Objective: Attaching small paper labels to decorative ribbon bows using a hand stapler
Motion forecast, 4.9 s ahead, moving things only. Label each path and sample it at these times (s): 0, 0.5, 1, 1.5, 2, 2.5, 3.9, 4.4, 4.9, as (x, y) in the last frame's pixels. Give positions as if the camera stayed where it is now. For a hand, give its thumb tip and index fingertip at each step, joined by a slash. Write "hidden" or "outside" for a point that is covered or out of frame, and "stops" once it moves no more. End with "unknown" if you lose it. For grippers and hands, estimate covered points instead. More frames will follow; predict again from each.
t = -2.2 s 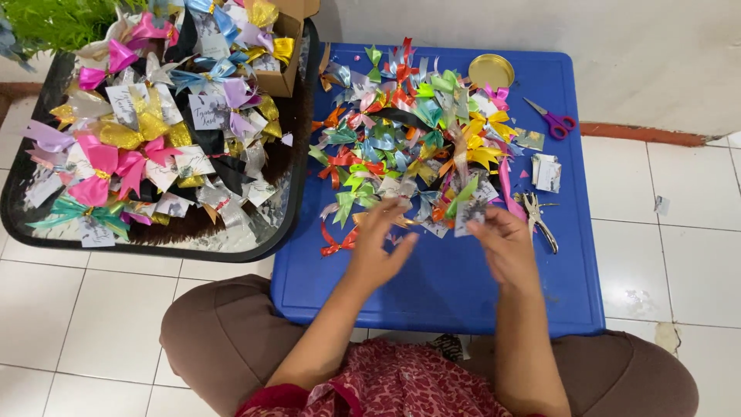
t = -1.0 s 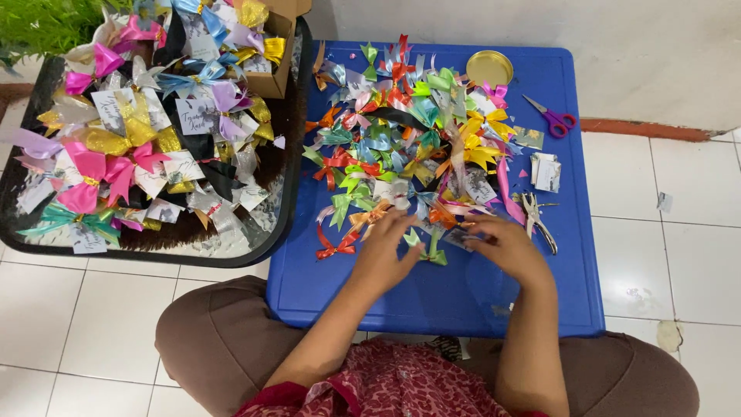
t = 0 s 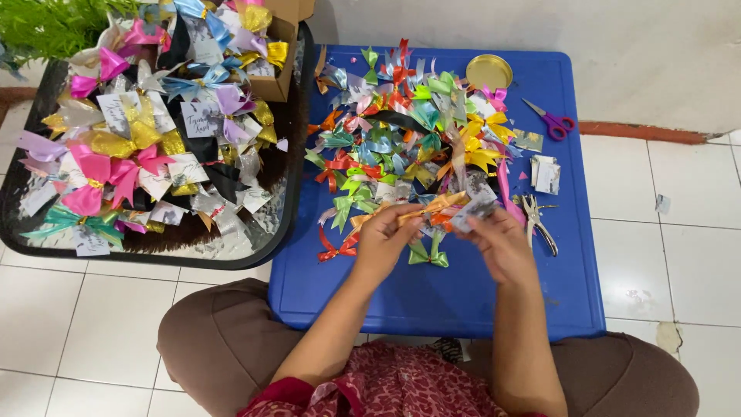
small printed paper label: (475, 211) (480, 215) (473, 257) (472, 255) (471, 252) (471, 248) (427, 231) (426, 237) (425, 231)
orange satin ribbon bow: (362, 221) (362, 221) (362, 221) (362, 221) (362, 221) (376, 214) (399, 219) (406, 225) (396, 217)
orange satin ribbon bow: (431, 208) (434, 206) (405, 194) (419, 209) (463, 213) (479, 215) stops
left hand: (417, 221)/(419, 206) (411, 222)/(418, 223) (381, 212)/(385, 220) (389, 223)/(396, 225) (369, 226)/(359, 209) (387, 219)/(378, 208) (404, 227)/(403, 232) (409, 232)/(406, 229) (398, 224)/(400, 230)
right hand: (472, 219)/(474, 209) (481, 218)/(471, 214) (483, 266)/(475, 239) (429, 235)/(428, 216) (479, 213)/(482, 205) (471, 263)/(494, 248) (433, 236)/(436, 228) (425, 236)/(430, 229) (436, 227)/(443, 237)

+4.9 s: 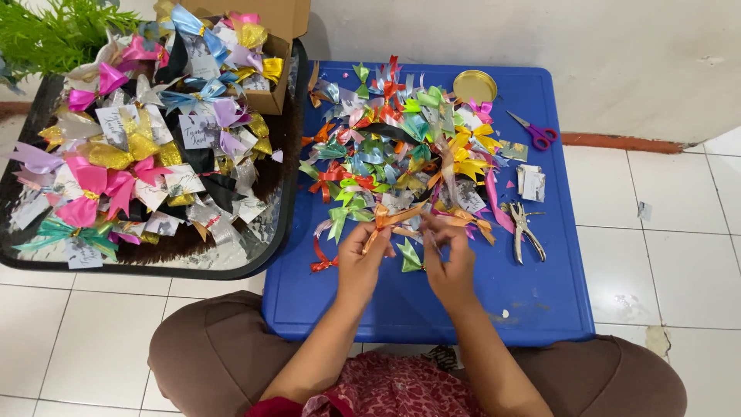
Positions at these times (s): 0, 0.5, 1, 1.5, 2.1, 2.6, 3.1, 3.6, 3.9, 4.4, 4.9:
small printed paper label: (415, 235) (412, 235) (409, 237) (414, 237) (402, 244) (408, 255) (404, 261) (411, 262) (412, 281) stops
orange satin ribbon bow: (384, 221) (383, 222) (386, 223) (389, 227) (399, 223) (416, 237) (410, 232) (417, 240) (426, 267) (408, 261) (400, 254)
left hand: (388, 230)/(390, 235) (388, 230)/(390, 235) (387, 231)/(389, 239) (391, 235)/(390, 239) (395, 231)/(399, 219) (411, 247)/(414, 234) (406, 241)/(409, 222) (410, 252)/(411, 234) (412, 267)/(418, 262) (415, 271)/(418, 266) (408, 265)/(412, 256)
right hand: (425, 231)/(432, 241) (417, 234)/(417, 232) (409, 245)/(420, 232) (411, 245)/(423, 232) (395, 252)/(397, 238) (423, 240)/(415, 243) (420, 243)/(415, 240) (420, 252)/(420, 236) (429, 260)/(429, 245) (419, 260)/(422, 247) (419, 253)/(416, 239)

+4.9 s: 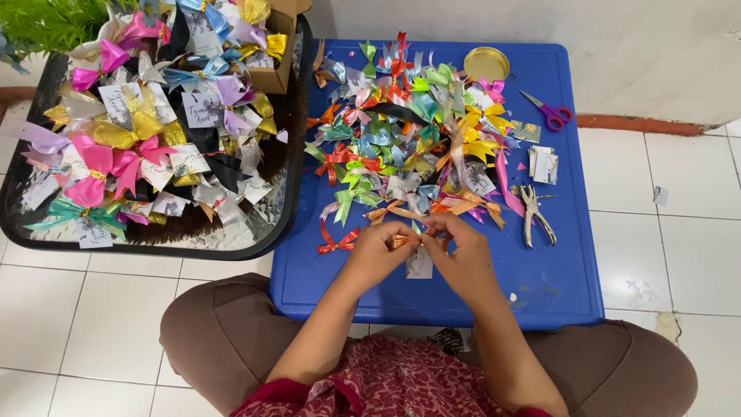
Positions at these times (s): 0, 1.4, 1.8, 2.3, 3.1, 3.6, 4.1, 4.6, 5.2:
small printed paper label: (419, 263) (425, 224) (446, 249) (483, 225) (443, 214) (434, 224) (411, 229) (402, 236) (405, 263)
orange satin ribbon bow: (405, 240) (416, 222) (417, 238) (430, 242) (419, 236) (415, 224) (402, 210) (406, 212) (423, 244)
left hand: (413, 250)/(417, 242) (403, 219)/(403, 216) (403, 235)/(419, 248) (397, 228)/(417, 234) (404, 237)/(412, 228) (398, 230)/(402, 219) (389, 215)/(387, 210) (395, 214)/(391, 211) (408, 243)/(408, 233)
right hand: (424, 238)/(422, 224) (425, 222)/(423, 214) (443, 260)/(444, 250) (479, 219)/(489, 229) (443, 223)/(457, 205) (428, 229)/(436, 219) (418, 230)/(424, 213) (399, 240)/(406, 222) (424, 229)/(417, 229)

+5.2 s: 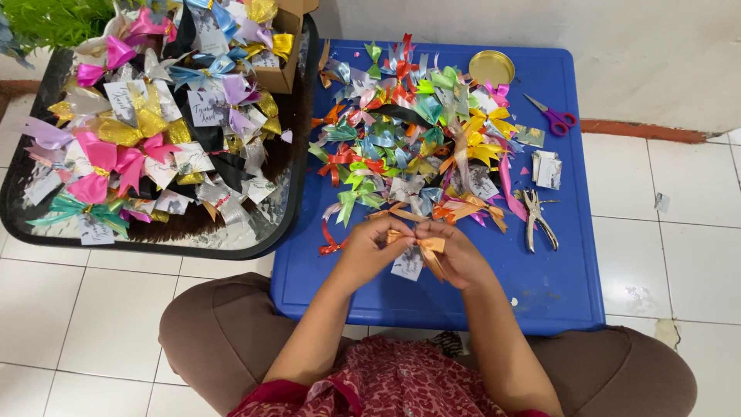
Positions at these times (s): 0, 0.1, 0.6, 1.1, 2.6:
orange satin ribbon bow: (425, 246) (427, 254) (398, 235) (414, 221) (422, 259)
left hand: (411, 244)/(411, 234) (412, 251)/(414, 240) (407, 237)/(403, 225) (399, 226)/(401, 218) (409, 256)/(415, 247)
right hand: (426, 231)/(419, 230) (423, 235)/(420, 238) (409, 236)/(409, 235) (400, 232)/(399, 230) (420, 251)/(421, 246)

